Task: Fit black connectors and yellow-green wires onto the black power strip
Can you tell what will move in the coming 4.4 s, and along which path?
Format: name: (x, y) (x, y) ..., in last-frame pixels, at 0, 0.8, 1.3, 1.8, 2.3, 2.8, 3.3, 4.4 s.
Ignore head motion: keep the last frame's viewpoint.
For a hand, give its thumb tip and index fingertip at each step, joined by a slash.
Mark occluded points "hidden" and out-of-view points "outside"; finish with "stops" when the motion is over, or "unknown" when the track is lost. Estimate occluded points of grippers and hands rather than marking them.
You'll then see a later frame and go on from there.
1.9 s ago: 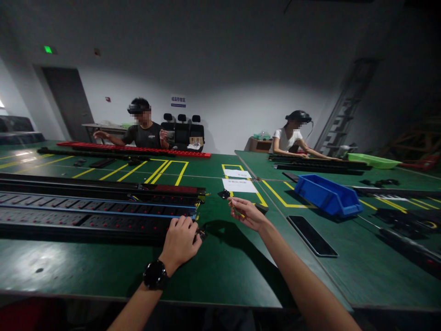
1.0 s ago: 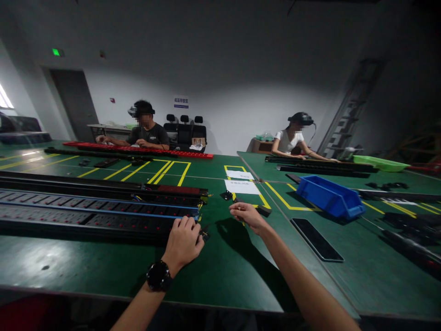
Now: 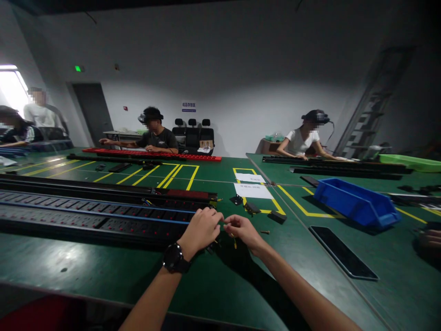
short yellow-green wire: (234, 239) (222, 215) (203, 217) (203, 219) (200, 219) (199, 219) (199, 222) (212, 220)
left hand: (218, 225)/(222, 224) (215, 215)/(215, 216) (199, 217)/(199, 219) (199, 222)/(199, 225) (198, 223)/(198, 224) (197, 222)/(196, 224) (197, 225)/(196, 227) (208, 217)/(206, 221)
right hand: (223, 227)/(225, 224) (226, 216)/(224, 219) (209, 236)/(206, 228) (209, 238)/(205, 232) (209, 231)/(204, 225) (210, 233)/(204, 228) (209, 236)/(202, 231) (219, 222)/(216, 222)

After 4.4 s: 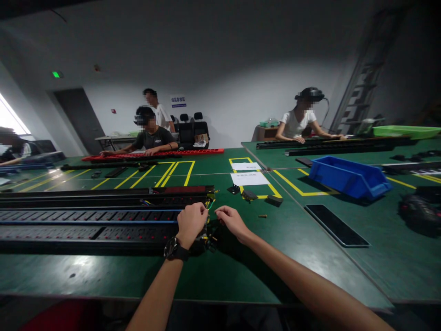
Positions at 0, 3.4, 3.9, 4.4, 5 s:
black rectangular connector: (274, 200) (275, 201) (259, 200) (242, 199) (222, 215)
right hand: (217, 213)/(214, 214) (282, 194)/(287, 200) unknown

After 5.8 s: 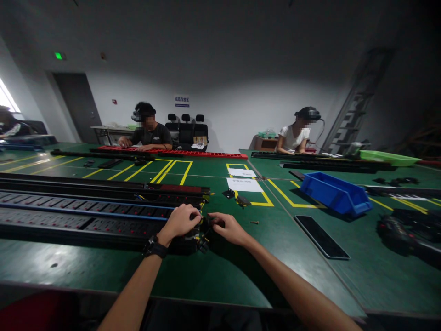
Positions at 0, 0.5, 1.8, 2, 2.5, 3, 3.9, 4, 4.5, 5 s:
short yellow-green wire: (254, 222) (254, 222) (254, 222) (254, 222) (254, 222) (254, 222) (254, 222) (253, 222) (249, 220) (238, 208)
right hand: (216, 227)/(206, 216) (216, 232)/(204, 215) (221, 215)/(219, 210) (220, 216)/(219, 210) (219, 217)/(217, 213) (218, 218)/(216, 215) (226, 216)/(222, 214) (235, 211)/(231, 210) (251, 225)/(249, 220) (239, 210)/(238, 212)

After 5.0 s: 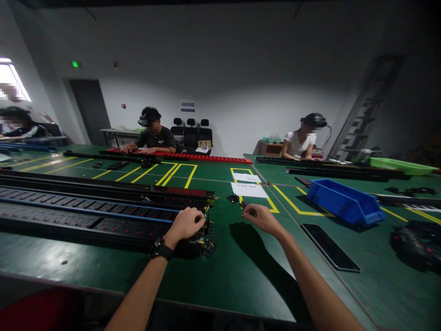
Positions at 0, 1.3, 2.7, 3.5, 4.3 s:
short yellow-green wire: (243, 212) (238, 221) (240, 220) hidden hidden
right hand: (244, 215)/(244, 217) (240, 224)/(238, 224) (236, 211)/(239, 214) (225, 218)/(227, 215) (229, 213)/(232, 211)

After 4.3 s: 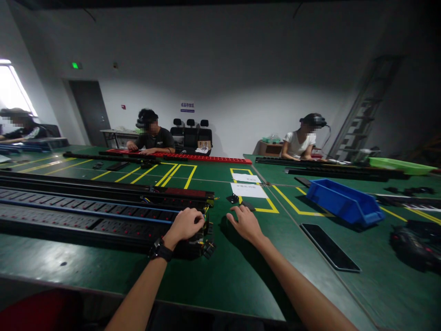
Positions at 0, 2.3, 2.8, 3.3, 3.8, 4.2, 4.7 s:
short yellow-green wire: hidden (228, 215) (212, 200) (211, 199) (208, 204) stops
left hand: (203, 220)/(202, 224) (221, 216)/(225, 211) (210, 200)/(212, 200) (203, 203)/(203, 202) (203, 204)/(204, 203) (206, 203)/(207, 206) (209, 204)/(206, 205)
right hand: (229, 214)/(231, 211) (228, 216)/(228, 215) (210, 198)/(212, 202) (214, 201)/(214, 203) (213, 209)/(208, 205) stops

